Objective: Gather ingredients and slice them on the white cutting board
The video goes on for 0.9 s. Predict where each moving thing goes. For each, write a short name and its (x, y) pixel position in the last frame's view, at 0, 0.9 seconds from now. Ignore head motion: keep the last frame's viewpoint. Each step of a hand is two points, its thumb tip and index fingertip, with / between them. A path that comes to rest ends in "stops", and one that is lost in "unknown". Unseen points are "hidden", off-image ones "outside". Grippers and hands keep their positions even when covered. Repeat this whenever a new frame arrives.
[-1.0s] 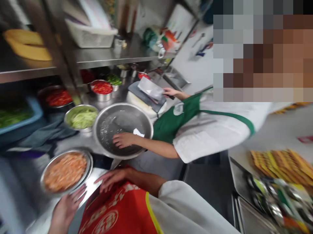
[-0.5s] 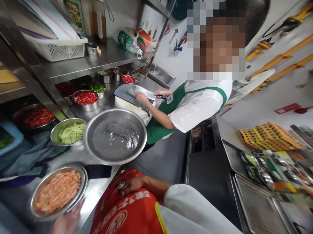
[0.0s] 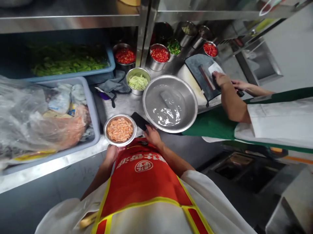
steel bowl of peeled shrimp: (120, 130) (112, 154)
left hand: (119, 141)/(121, 138) (116, 167)/(115, 164)
right hand: (144, 133)/(145, 125) (141, 126)/(143, 127)

